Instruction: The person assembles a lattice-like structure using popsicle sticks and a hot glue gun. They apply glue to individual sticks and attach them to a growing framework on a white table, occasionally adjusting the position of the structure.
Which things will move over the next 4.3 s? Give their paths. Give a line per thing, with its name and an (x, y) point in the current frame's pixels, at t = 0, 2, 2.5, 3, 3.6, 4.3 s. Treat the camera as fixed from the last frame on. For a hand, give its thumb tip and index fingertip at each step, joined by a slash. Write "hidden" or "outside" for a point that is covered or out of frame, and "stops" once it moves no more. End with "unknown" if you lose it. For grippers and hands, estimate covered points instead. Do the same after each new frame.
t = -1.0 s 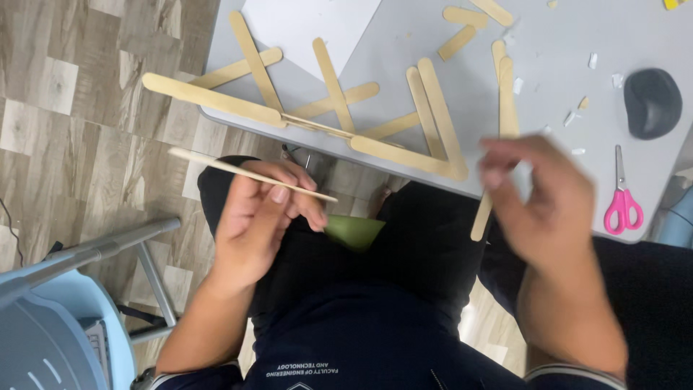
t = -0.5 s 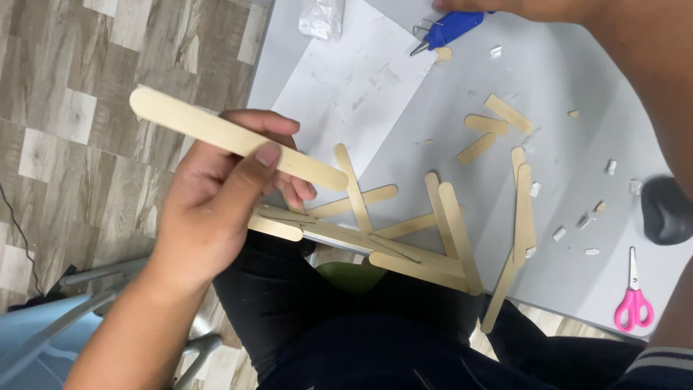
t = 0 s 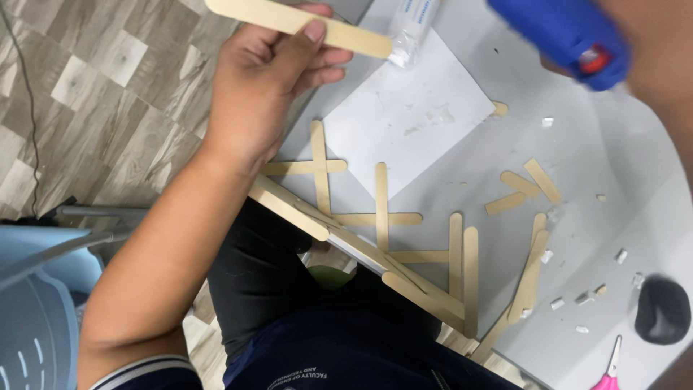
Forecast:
wooden popsicle stick: (298, 23) (173, 195) (195, 210) (282, 311) (455, 267) (402, 234)
blue hot glue gun: (563, 35) (486, 121) (500, 107) hidden hidden hidden
left hand: (312, 24)/(328, 18) (196, 194)/(200, 179) (203, 210)/(212, 189) (319, 330)/(318, 300) (396, 330)/(375, 300) (349, 276)/(344, 270)
right hand: (516, 29)/(527, 9) (502, 74)/(487, 74) (486, 88)/(492, 84) (456, 321)/(470, 269) (471, 235)/(468, 235) (412, 220)/(408, 218)

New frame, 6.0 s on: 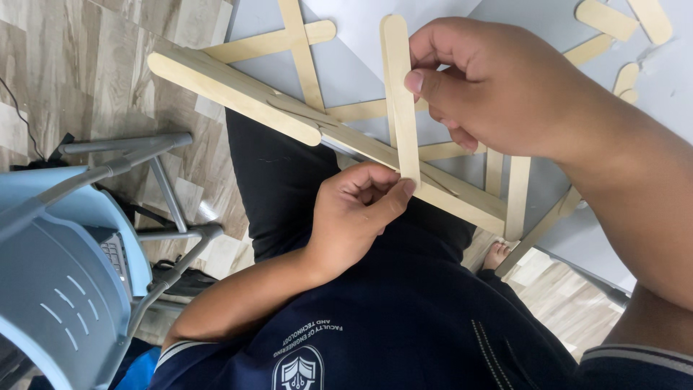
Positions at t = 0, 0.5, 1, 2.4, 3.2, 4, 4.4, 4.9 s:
wooden popsicle stick: (402, 103) (404, 99) (406, 102) (404, 97) (405, 89) (411, 111) (398, 116) (395, 115)
left hand: (408, 186)/(407, 193) (412, 183)/(408, 191) (398, 179)/(405, 182) (411, 185)/(410, 192) (413, 186)/(407, 196) (415, 197)/(407, 200) (404, 203)/(401, 201) (399, 201)/(396, 204)
right hand: (411, 81)/(405, 82) (413, 80)/(407, 81) (415, 79)/(412, 79) (410, 74)/(404, 78) (484, 13)/(476, 58) unknown

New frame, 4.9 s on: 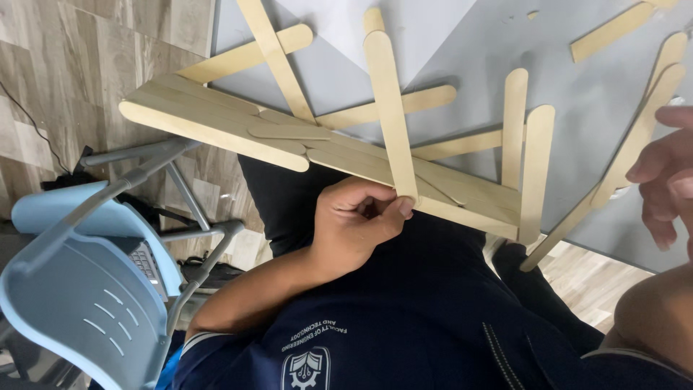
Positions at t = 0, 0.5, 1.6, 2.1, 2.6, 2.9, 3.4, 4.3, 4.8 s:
wooden popsicle stick: (392, 119) (391, 118) (381, 108) (397, 103) (393, 99) (391, 101) (401, 111) stops
popsicle stick lattice frame: (341, 152) (343, 149) (338, 138) (350, 141) (348, 139) (348, 131) (357, 138) stops
left hand: (406, 205)/(403, 209) (402, 201)/(401, 201) (389, 186)/(386, 186) (404, 183)/(405, 187) (396, 179)/(400, 186) (390, 164)/(393, 174) (389, 170)/(410, 184) (390, 193)/(404, 189) (392, 219)/(386, 218)
right hand: (669, 172)/(651, 121) (644, 182)/(636, 143) unknown

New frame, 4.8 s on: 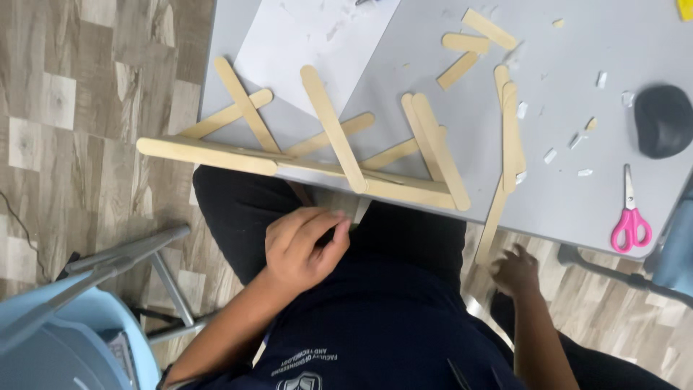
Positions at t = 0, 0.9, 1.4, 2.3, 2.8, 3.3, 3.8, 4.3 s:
wooden popsicle stick: (334, 129) (336, 127) (335, 127) (333, 126) (331, 128) (332, 127) (370, 124) (345, 123)
popsicle stick lattice frame: (314, 166) (313, 169) (310, 168) (311, 167) (308, 168) (309, 168) (339, 164) (324, 165)
left hand: (347, 218)/(340, 213) (358, 192)/(364, 194) (359, 191)/(358, 198) (356, 190)/(357, 196) (356, 190)/(360, 199) (357, 192)/(360, 199) (392, 188)/(396, 198) (372, 184)/(378, 195)
right hand: (474, 248)/(483, 238) (429, 237)/(438, 223) (426, 217)/(431, 213) (432, 213)/(428, 214) (433, 206)/(424, 208) (425, 211)/(422, 211) (432, 219)/(432, 216) (479, 245)/(468, 241)

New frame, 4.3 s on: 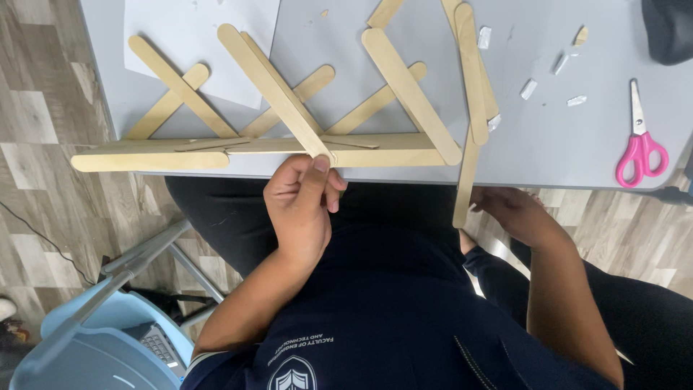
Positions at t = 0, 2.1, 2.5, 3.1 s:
wooden popsicle stick: (276, 94) (262, 91) stops
popsicle stick lattice frame: (271, 145) (268, 131) stops
left hand: (320, 160)/(331, 170) outside outside outside

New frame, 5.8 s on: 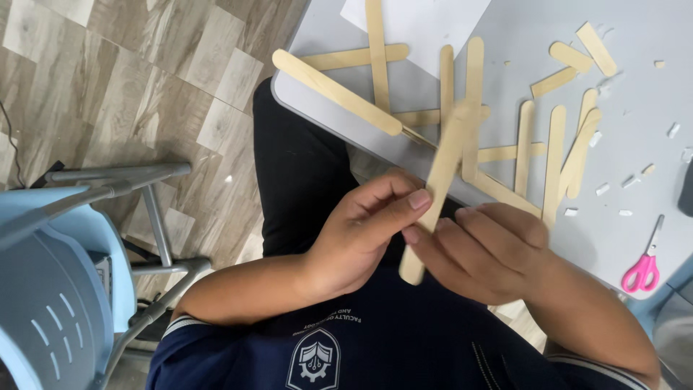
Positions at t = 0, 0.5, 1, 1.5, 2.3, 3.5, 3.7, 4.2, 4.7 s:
wooden popsicle stick: (437, 193) (475, 73) (395, 47) (386, 57) (383, 72) (378, 73) (380, 73) (385, 69) (387, 64)
left hand: (416, 202)/(423, 208) (309, 157)/(315, 148) (378, 150)/(385, 152) (391, 151)/(396, 146) (394, 148)/(395, 147) (387, 148)/(391, 144) (388, 148)/(393, 142) (393, 145)/(395, 139) (394, 142)/(395, 136)
right hand: (432, 236)/(422, 235) (522, 7)/(507, 28) (404, 24)/outside (387, 25)/outside (406, 13)/outside (467, 60)/(474, 56) (473, 61)/(480, 51) (464, 83)/(464, 25) (503, 120)/(505, 49)

